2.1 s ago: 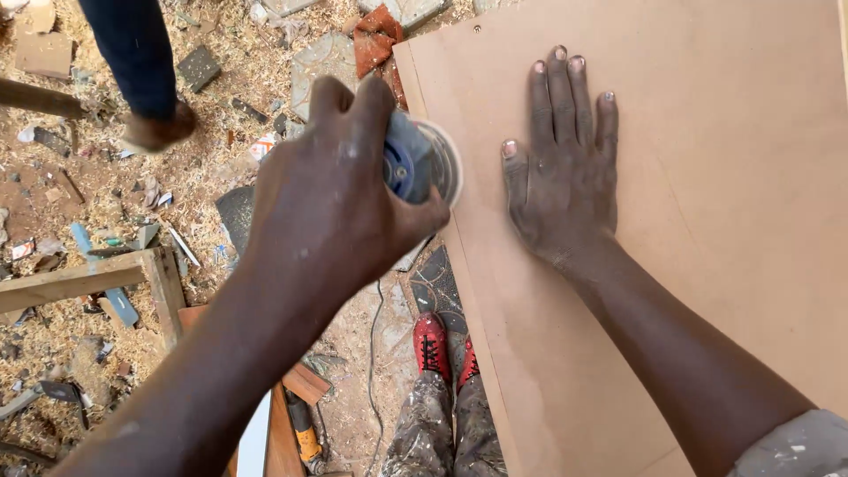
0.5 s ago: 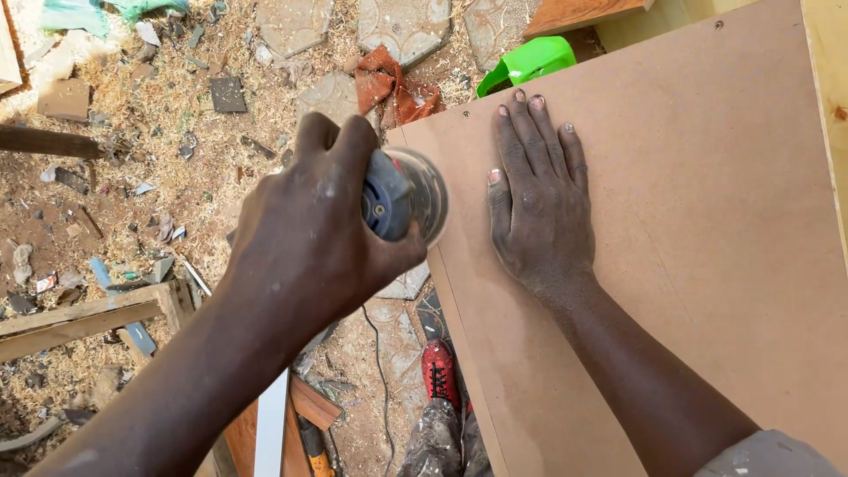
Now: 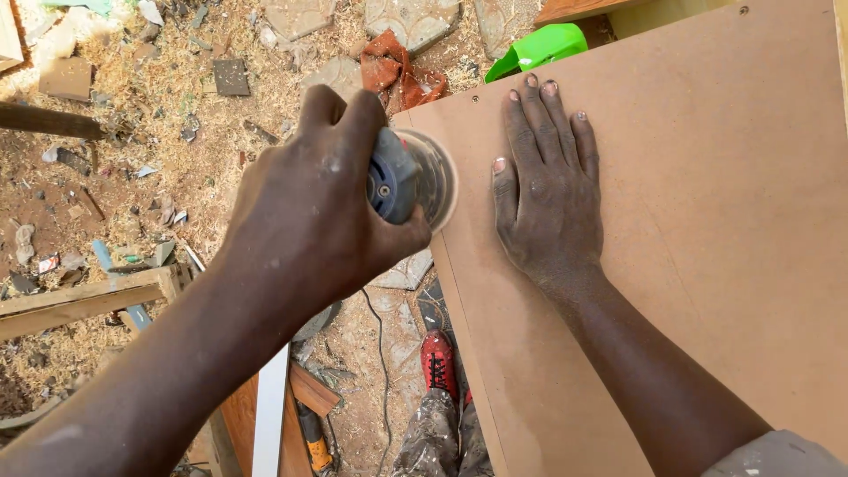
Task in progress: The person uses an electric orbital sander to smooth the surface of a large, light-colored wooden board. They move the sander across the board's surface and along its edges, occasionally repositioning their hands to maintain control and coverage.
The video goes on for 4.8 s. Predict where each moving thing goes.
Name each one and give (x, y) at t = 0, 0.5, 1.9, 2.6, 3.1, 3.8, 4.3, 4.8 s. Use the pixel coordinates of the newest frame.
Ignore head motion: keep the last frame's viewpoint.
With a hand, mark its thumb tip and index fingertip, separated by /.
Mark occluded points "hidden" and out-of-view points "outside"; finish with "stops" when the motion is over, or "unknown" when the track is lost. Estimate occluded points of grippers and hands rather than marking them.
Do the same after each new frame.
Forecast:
blue and gray orbital sander: (408, 179) (420, 221) hidden hidden (494, 448) (449, 318) (383, 129) (591, 7)
left hand: (432, 218)/(376, 126) (441, 273)/(392, 180) unknown
right hand: (503, 162)/(511, 95) (510, 162)/(513, 96) (423, 261)/(434, 185) (476, 289)/(450, 235) (505, 230)/(495, 178) (503, 210)/(481, 159) (510, 202)/(512, 143) (591, 183)/(628, 119)

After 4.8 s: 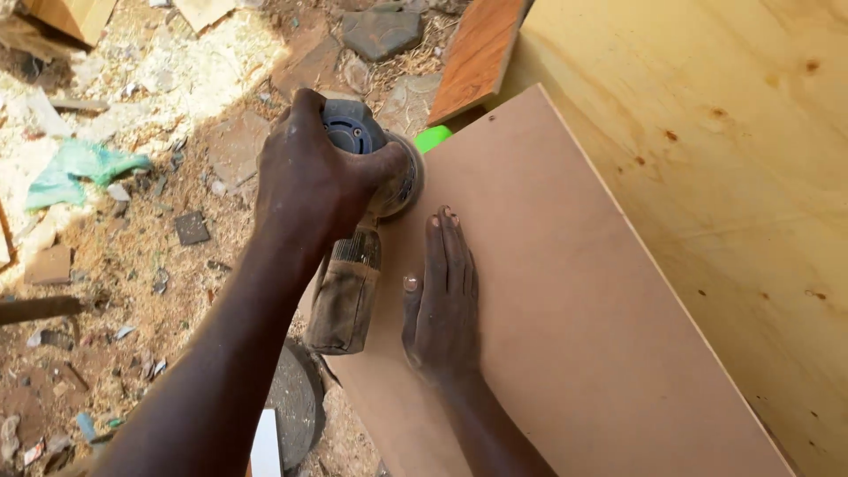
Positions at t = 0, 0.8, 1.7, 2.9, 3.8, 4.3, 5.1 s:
blue and gray orbital sander: (371, 162) (567, 119) (765, 348) outside outside outside outside
left hand: (403, 145)/(335, 130) (614, 107)/(565, 53) (800, 386)/(771, 307) outside outside outside outside
right hand: (414, 277)/(432, 222) (632, 318)/(686, 289) outside outside outside outside outside

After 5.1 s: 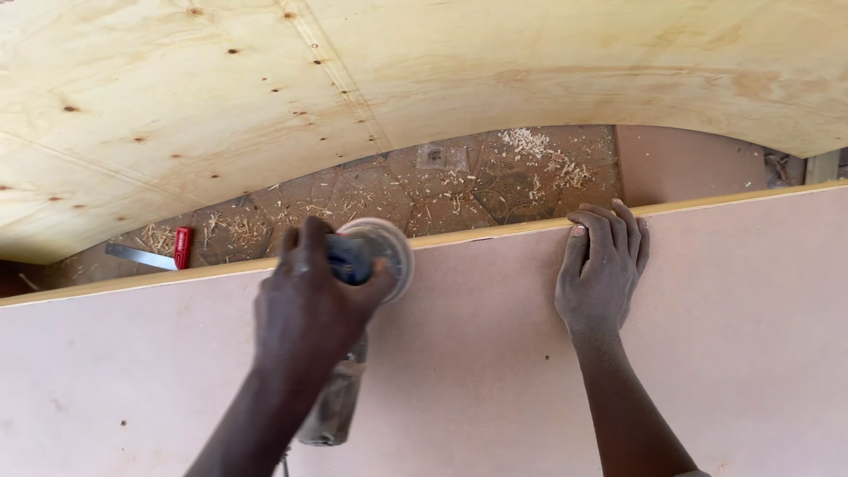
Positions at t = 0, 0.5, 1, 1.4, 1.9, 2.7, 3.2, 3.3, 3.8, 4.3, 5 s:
blue and gray orbital sander: (360, 261) (447, 244) (762, 210) outside outside (748, 258) (666, 245) (708, 226) outside outside (492, 356)
left hand: (385, 267)/(335, 241) (456, 245)/(412, 227) (784, 213)/(738, 186) outside outside (775, 248)/(714, 232) (690, 232)/(633, 220) (742, 202)/(671, 194) outside outside (517, 359)/(461, 363)
right hand: (581, 231)/(571, 218) (606, 228)/(590, 215) outside outside outside outside (774, 231)/(819, 176) (790, 232)/(823, 172) outside outside (561, 269)/(563, 223)

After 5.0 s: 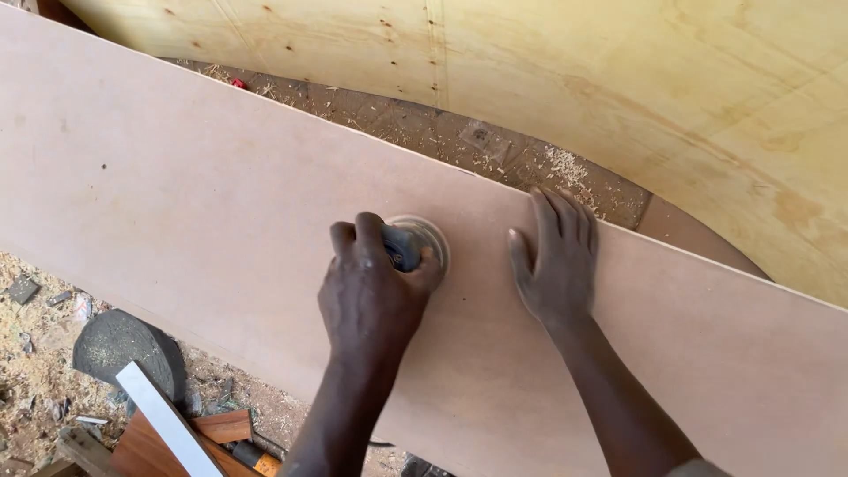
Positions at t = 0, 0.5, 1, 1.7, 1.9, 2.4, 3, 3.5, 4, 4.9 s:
blue and gray orbital sander: (408, 248) (400, 189) (281, 132) (365, 159) (288, 187) (438, 332) outside outside outside outside
left hand: (427, 263)/(380, 237) (422, 199)/(377, 175) (286, 119)/(251, 92) (386, 165)/(355, 138) (307, 181)/(272, 164) (456, 350)/(429, 328) outside outside outside outside
right hand: (511, 231)/(535, 192) (465, 195)/(473, 173) (467, 192)/(467, 166) (479, 178)/(482, 152) (475, 186)/(482, 150) outside/(583, 448) outside outside outside outside

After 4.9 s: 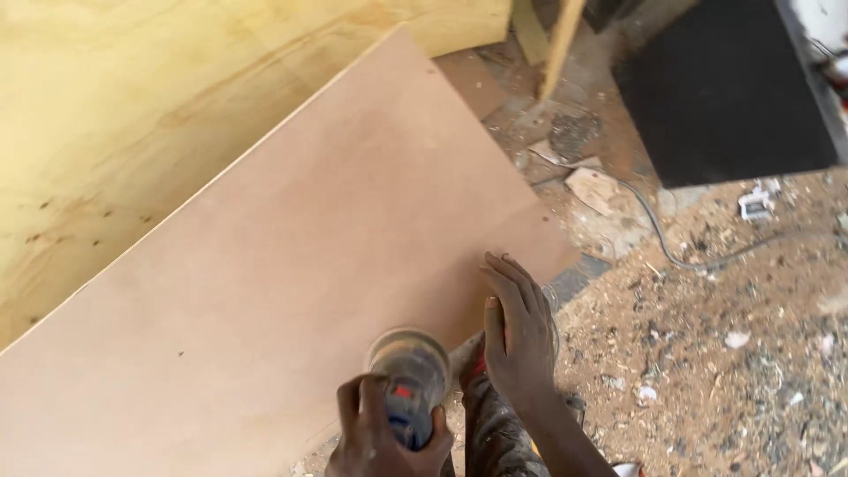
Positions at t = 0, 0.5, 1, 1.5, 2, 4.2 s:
blue and gray orbital sander: (407, 387) outside outside outside outside outside
left hand: (443, 409)/(392, 388) outside outside outside outside outside
right hand: (497, 298)/(480, 267) (350, 426)/(319, 374) outside outside outside outside

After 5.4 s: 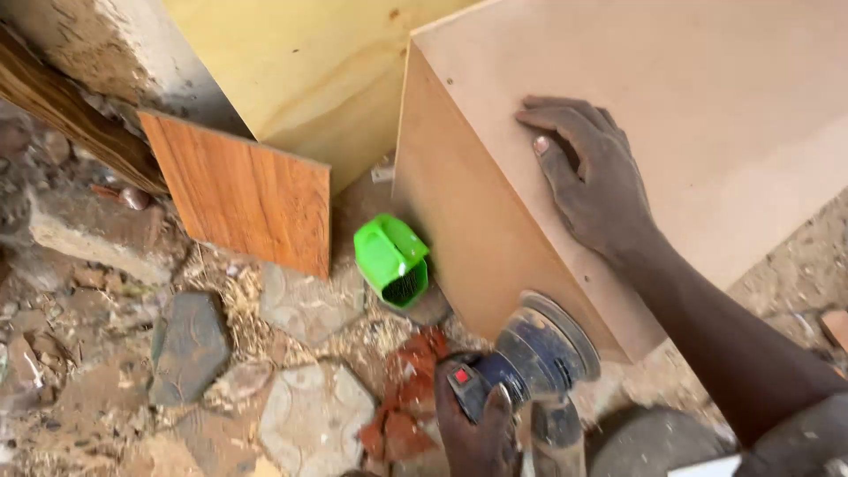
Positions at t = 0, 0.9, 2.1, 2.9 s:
blue and gray orbital sander: (527, 362) (433, 198) (388, 119) (391, 125)
left hand: (504, 405)/(484, 371) (399, 205)/(385, 207) (346, 119)/(336, 130) (348, 126)/(339, 133)
right hand: (547, 155)/(524, 133) (542, 168)/(513, 128) (474, 109)/(461, 64) (475, 105)/(459, 63)

